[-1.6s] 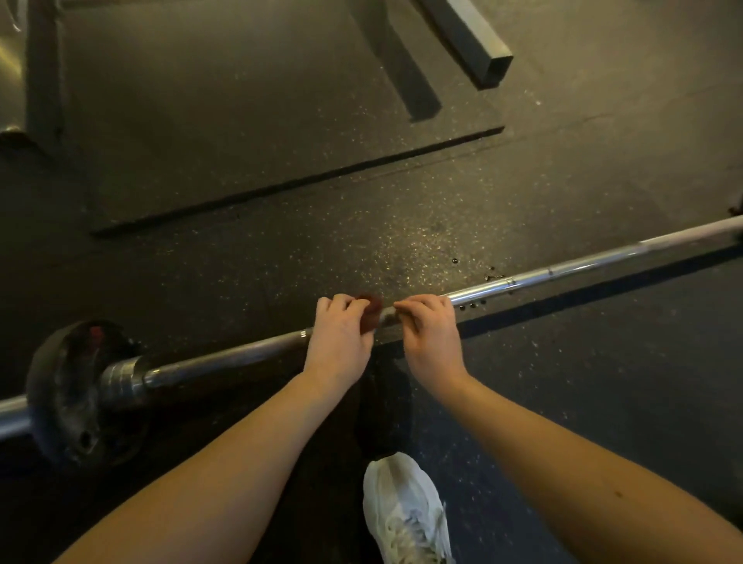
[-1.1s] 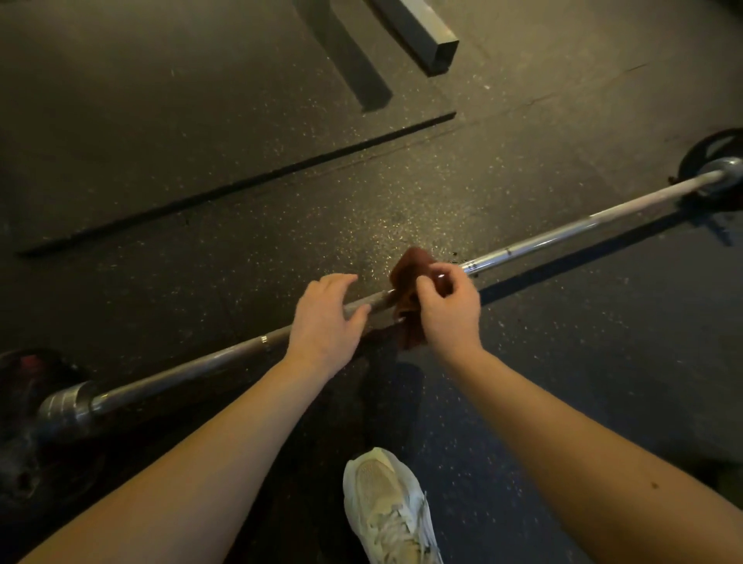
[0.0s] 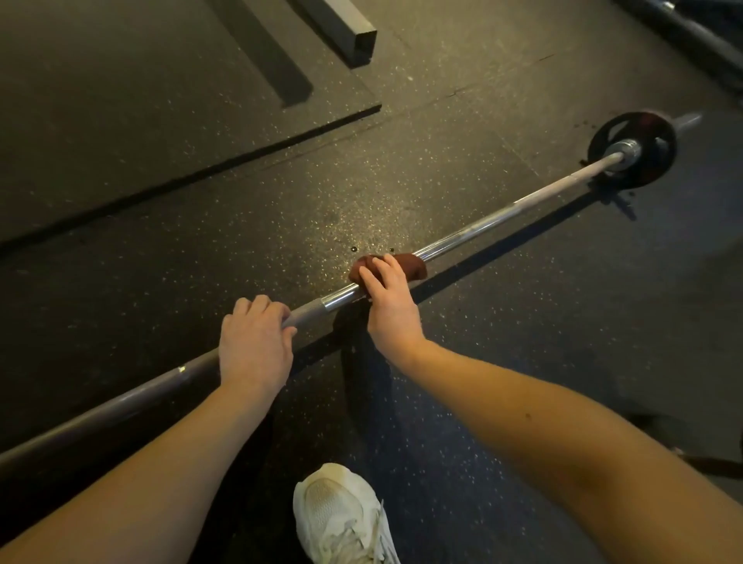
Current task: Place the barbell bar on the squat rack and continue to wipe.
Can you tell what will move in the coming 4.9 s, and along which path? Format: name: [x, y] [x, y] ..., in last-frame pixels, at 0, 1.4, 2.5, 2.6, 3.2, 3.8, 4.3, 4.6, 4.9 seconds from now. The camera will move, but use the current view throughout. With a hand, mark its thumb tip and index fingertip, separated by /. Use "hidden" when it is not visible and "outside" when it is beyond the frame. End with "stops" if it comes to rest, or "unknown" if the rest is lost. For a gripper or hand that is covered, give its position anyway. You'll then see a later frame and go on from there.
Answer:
dark red cloth: [395, 267] [319, 311] [482, 214] [494, 208] [361, 275] [158, 396] outside outside outside
steel barbell with black plates: [427, 251] [414, 260] [413, 255] [408, 257] [422, 247] [354, 300] outside outside [22, 467]
left hand: [294, 319]/[289, 302] [287, 325]/[283, 306] [321, 316]/[317, 303] [320, 318]/[316, 305] [301, 319]/[296, 305] [14, 442]/[27, 398] outside outside outside
right hand: [378, 303]/[367, 264] [320, 331]/[307, 297] [484, 213]/[477, 215] [498, 207]/[493, 210] [331, 301]/[327, 284] [106, 357]/[106, 333] outside outside outside

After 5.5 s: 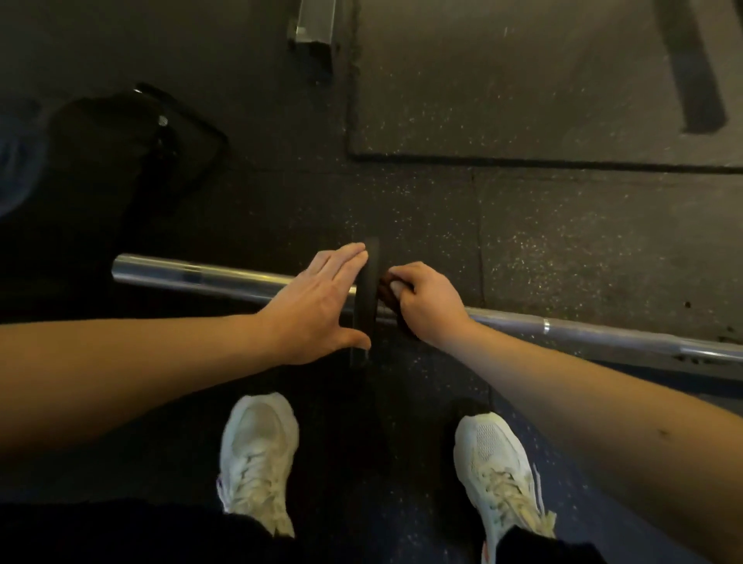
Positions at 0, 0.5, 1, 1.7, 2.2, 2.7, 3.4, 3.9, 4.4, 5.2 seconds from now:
dark red cloth: [392, 293] [397, 289] [425, 307] [397, 261] [420, 275] [399, 250] [422, 231] [408, 227] [418, 184] [411, 214]
steel barbell with black plates: [505, 321] [527, 322] [588, 319] [503, 281] [563, 286] [510, 266] [526, 239] [519, 228] [520, 221] [518, 234]
left hand: [372, 338]/[367, 246] [372, 337]/[372, 254] [372, 311]/[372, 233] [383, 224]/[379, 189] [373, 303]/[384, 220] [380, 273]/[393, 190] [389, 244]/[395, 159] [394, 221]/[404, 138] [399, 199]/[405, 138] [384, 250]/[387, 181]
right hand: [394, 279]/[383, 272] [390, 285]/[383, 272] [389, 260]/[385, 267] [395, 274]/[391, 249] [399, 226]/[397, 224] [397, 272]/[394, 251] [412, 186]/[407, 181] [402, 240]/[399, 227] [416, 171]/[414, 167] [404, 225]/[406, 212]

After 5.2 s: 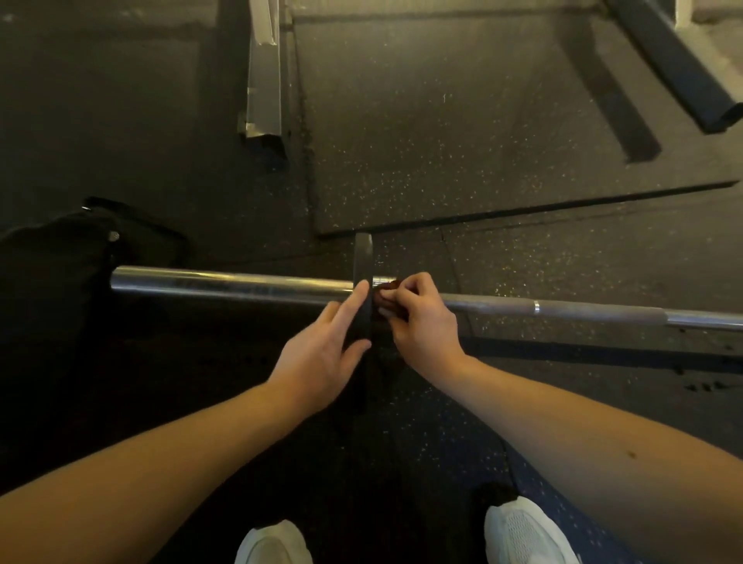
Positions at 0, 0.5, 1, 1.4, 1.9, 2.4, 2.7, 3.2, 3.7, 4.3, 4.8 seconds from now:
dark red cloth: [389, 298] [412, 316] [388, 322] [412, 388] [425, 408] [420, 412] [419, 397] [361, 415] outside [163, 446] [141, 428]
steel barbell with black plates: [505, 306] [547, 317] [506, 339] [529, 380] [605, 403] [560, 401] [384, 410] [492, 427] stops
left hand: [368, 345]/[358, 275] [359, 382]/[355, 313] [369, 360]/[361, 275] [369, 442]/[362, 330] [364, 469]/[346, 344] [370, 464]/[365, 335] [362, 462]/[346, 337] [199, 427]/[204, 361] outside [131, 445]/[132, 403] [124, 389]/[111, 352]
right hand: [384, 310]/[383, 296] [380, 272]/[381, 274] [383, 319]/[380, 310] [377, 347]/[376, 348] [376, 368]/[380, 376] [382, 368]/[377, 367] [382, 354]/[386, 363] [264, 358]/[278, 338] unknown

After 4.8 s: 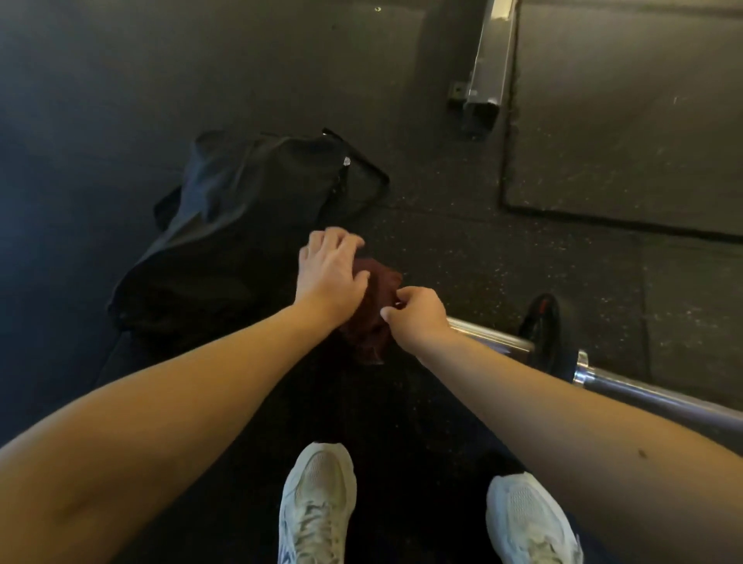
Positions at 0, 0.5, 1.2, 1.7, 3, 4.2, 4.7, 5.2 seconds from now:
dark red cloth: [371, 308] [401, 320] [481, 346] [352, 303] [380, 310] [440, 332] [464, 394] [501, 426]
steel barbell with black plates: [598, 378] [680, 406] [657, 398] [647, 393] [642, 391] [676, 406] [688, 467] [688, 493]
left hand: [370, 274]/[366, 244] [408, 321]/[417, 294] [476, 344]/[490, 312] [362, 311]/[368, 278] [382, 316]/[396, 293] [439, 343]/[448, 313] [469, 403]/[475, 371] [513, 424]/[520, 403]
right hand: [384, 308]/[384, 298] [553, 319]/[563, 286] [541, 323]/[556, 296] [557, 329]/[568, 303] [553, 329]/[564, 303] [553, 311]/[557, 321] [539, 427]/[554, 398] [531, 463]/[557, 440]

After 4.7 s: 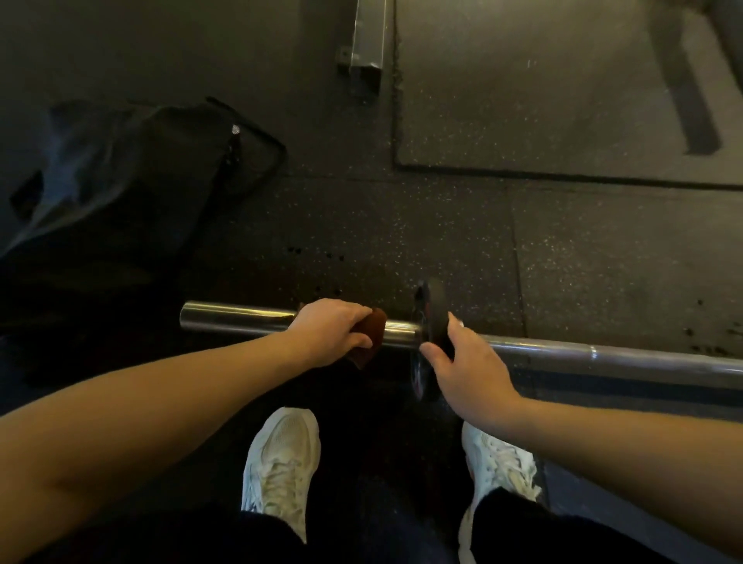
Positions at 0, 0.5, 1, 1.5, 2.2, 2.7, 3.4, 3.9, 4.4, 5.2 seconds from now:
dark red cloth: [368, 333] [400, 353] [262, 342] [385, 350] [307, 287] [361, 267] [371, 222] [345, 185] [279, 172] [391, 168]
steel barbell with black plates: [528, 348] [530, 368] [516, 367] [524, 366] [524, 327] [525, 299] [519, 250] [511, 222] [504, 218] [512, 198]
left hand: [371, 338]/[376, 311] [409, 348]/[415, 331] [255, 317]/[256, 326] [394, 334]/[399, 331] [339, 301]/[346, 279] [384, 279]/[396, 250] [399, 231]/[412, 203] [347, 190]/[349, 158] [290, 177]/[289, 148] [419, 181]/[436, 153]
right hand: [423, 342]/[437, 320] [420, 373]/[441, 352] [423, 353]/[445, 315] [430, 343]/[450, 306] [433, 273]/[453, 255] [429, 255]/[444, 222] [432, 226]/[455, 185] [440, 172]/[463, 157] [440, 170]/[459, 151] [453, 150]/[474, 133]

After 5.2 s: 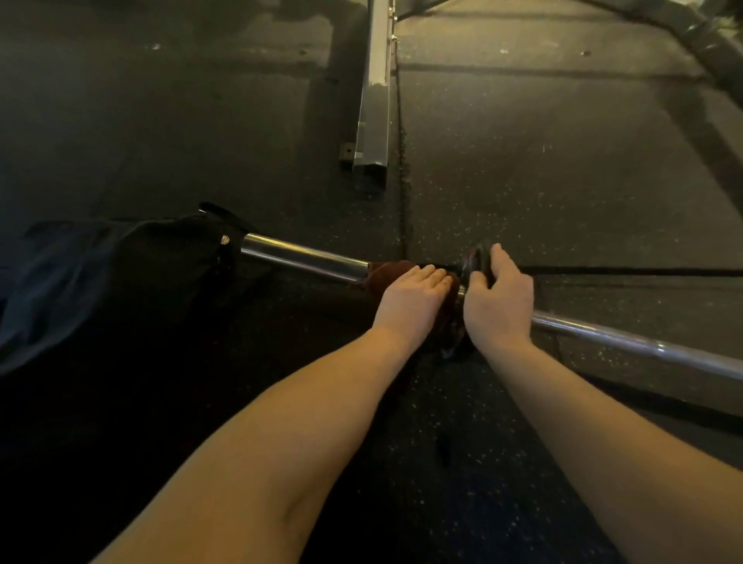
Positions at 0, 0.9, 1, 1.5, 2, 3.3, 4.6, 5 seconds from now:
dark red cloth: [401, 281] [286, 251] [310, 256] [396, 285] [313, 305] [379, 486] outside outside
steel barbell with black plates: [563, 326] [553, 321] [555, 322] [570, 332] [580, 371] [642, 551] outside hidden
left hand: [436, 295]/[455, 263] [285, 257]/[292, 233] [307, 260]/[315, 239] [413, 298]/[431, 267] [310, 301]/[316, 286] [375, 484]/[378, 466] [298, 534]/[301, 540] unknown
right hand: [478, 266]/[501, 242] [470, 263]/[485, 234] [468, 265]/[484, 235] [464, 283]/[485, 245] [461, 371]/[487, 323] [449, 514]/[505, 449] outside/[524, 528] outside

